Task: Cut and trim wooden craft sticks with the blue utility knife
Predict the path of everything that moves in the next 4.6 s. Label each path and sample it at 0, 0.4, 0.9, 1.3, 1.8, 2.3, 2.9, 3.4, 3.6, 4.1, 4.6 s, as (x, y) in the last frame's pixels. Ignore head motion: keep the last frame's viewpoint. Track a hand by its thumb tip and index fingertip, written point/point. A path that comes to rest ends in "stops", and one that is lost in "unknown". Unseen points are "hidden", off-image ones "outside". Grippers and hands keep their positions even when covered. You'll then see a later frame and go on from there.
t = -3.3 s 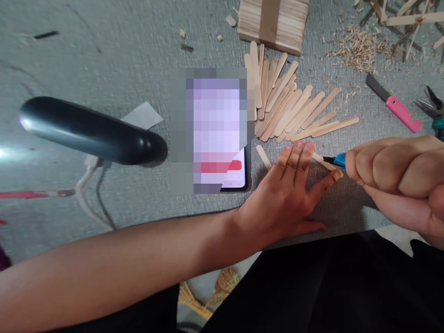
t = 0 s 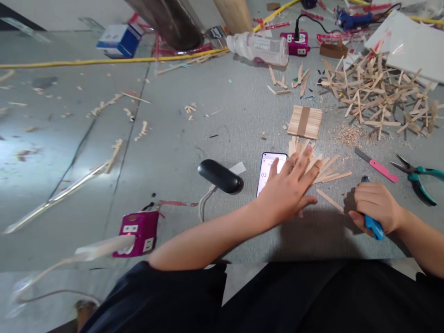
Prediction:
blue utility knife: (370, 211) (369, 211) (352, 207) (353, 207) (388, 215) (387, 221) (381, 223) (371, 224) (369, 225) (364, 227) (367, 233)
wooden craft stick: (330, 201) (330, 201) (330, 197) (331, 210) stops
left hand: (312, 199)/(318, 163) (315, 219)/(325, 182) (324, 205)/(322, 162) (336, 243)/(327, 217) (332, 219)/(337, 199) (336, 230)/(344, 196) (334, 224)/(340, 190) (333, 228)/(341, 195) (334, 228)/(342, 197) (333, 225)/(333, 191) (334, 224)/(339, 189)
right hand: (349, 208)/(367, 222) (347, 211)/(364, 222) (340, 207)/(345, 199) (352, 208)/(344, 203) (368, 217)/(367, 221) (399, 239)/(395, 226) (397, 236)/(392, 225) (367, 224)/(386, 226) (366, 226)/(389, 226) (368, 223)/(388, 231) (374, 221)/(389, 241)

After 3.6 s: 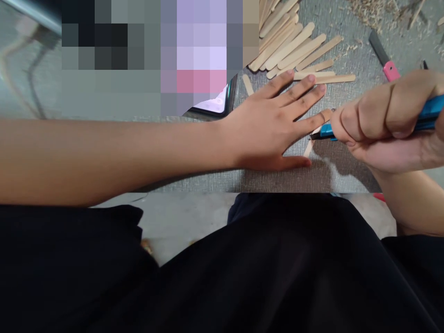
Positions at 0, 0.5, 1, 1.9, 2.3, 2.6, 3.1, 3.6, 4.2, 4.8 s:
blue utility knife: (395, 120) (387, 122) (383, 139) (389, 148) (392, 136) (384, 132) (380, 135) (381, 137) (369, 106) (396, 139)
left hand: (308, 164)/(327, 125) (308, 160)/(316, 117) (308, 158)/(325, 112) (310, 152)/(328, 114) (305, 163)/(335, 114) (305, 156)/(334, 117) (306, 154)/(334, 117) (309, 155)/(332, 116) (309, 168)/(326, 115) (310, 164)/(325, 122)

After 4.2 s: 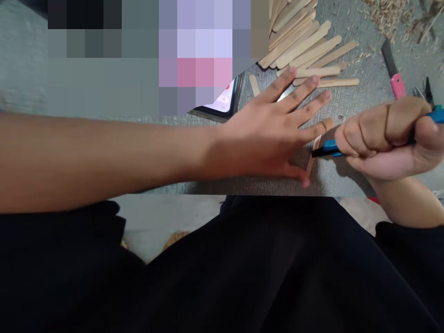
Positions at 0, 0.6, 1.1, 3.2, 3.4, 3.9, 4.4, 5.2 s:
blue utility knife: (385, 132) (408, 167) (415, 170) hidden (414, 120) (399, 151) (386, 167) (379, 171)
wooden craft stick: (314, 153) (318, 151) (319, 149) (328, 145) (323, 145) (316, 142) (313, 140) (313, 140)
left hand: (310, 174)/(332, 124) (312, 169)/(329, 130) (310, 169)/(331, 128) (306, 163)/(306, 157) (306, 193)/(314, 171) (305, 189)/(310, 150) (298, 189)/(323, 146) (299, 189)/(327, 146)
right hand: (415, 140)/(403, 156) outside/(406, 190) (369, 282)/(359, 209) unknown

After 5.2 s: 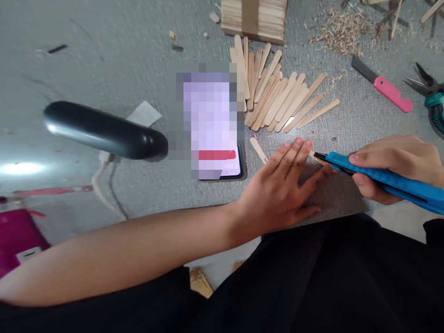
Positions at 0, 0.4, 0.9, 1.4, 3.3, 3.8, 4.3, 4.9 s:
blue utility knife: (388, 181) (387, 182) (386, 182) (383, 190) hidden (385, 177) (382, 181) (387, 186)
right hand: (351, 172)/(350, 170) (353, 173)/(350, 175) (353, 175)/(352, 178) (349, 177)/(348, 183) unknown

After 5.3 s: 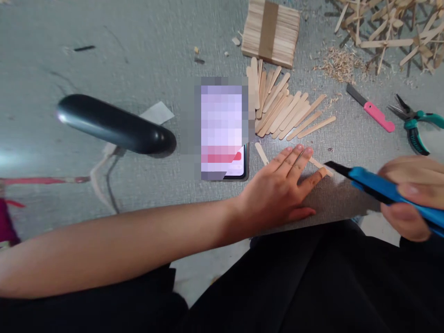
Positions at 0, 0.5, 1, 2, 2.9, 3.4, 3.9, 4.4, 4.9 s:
blue utility knife: (395, 195) (385, 167) (391, 173) (384, 171) (379, 170) (379, 177) (373, 179) (381, 170) (374, 175)
wooden craft stick: (316, 163) (317, 165) (318, 162) (315, 167) (314, 165) (313, 170) stops
left hand: (312, 209)/(322, 169) (313, 210)/(323, 174) (313, 204)/(329, 172) (312, 209)/(325, 171) (313, 188)/(315, 170) (313, 188)/(329, 150) (313, 188)/(331, 136) (313, 187)/(324, 129) (317, 185)/(330, 132)
right hand: (362, 195)/(372, 196) (336, 159)/(349, 158) (338, 167)/(343, 164) (350, 182)/(340, 168) (347, 185)/(338, 172) (339, 181)/(337, 176) (335, 174)/(345, 180) (340, 172)/(340, 171) (338, 177)/(338, 177)

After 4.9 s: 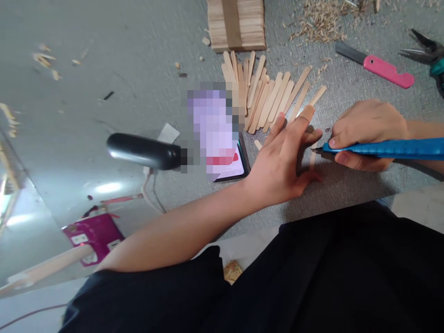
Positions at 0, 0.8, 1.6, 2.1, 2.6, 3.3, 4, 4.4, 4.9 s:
blue utility knife: (385, 149) (388, 156) (386, 150) (380, 150) (355, 116) (337, 111) stops
wooden craft stick: (313, 157) (314, 156) (313, 156) (313, 157) (306, 152) (298, 139) (350, 62) (310, 63) (308, 93)
green-handled pliers: (434, 61) (434, 61) (434, 61) (434, 61) (434, 61) (434, 61) (424, 66) (388, 24) (378, 78)
left hand: (322, 170)/(317, 107) (320, 171)/(321, 110) (324, 173)/(323, 116) (323, 181)/(322, 121) (319, 182)/(315, 122) (284, 139)/(298, 134) (335, 69)/(320, 90) (320, 83)/(314, 117) (309, 118)/(327, 137)
right hand: (337, 158)/(338, 159) (339, 159)/(347, 168) (338, 157)/(346, 161) (325, 160)/(335, 159) (333, 123)/(322, 97) (377, 62)/(360, 42) (425, 79)/(415, 60) (375, 54)/(372, 30) (364, 90)/(363, 84)

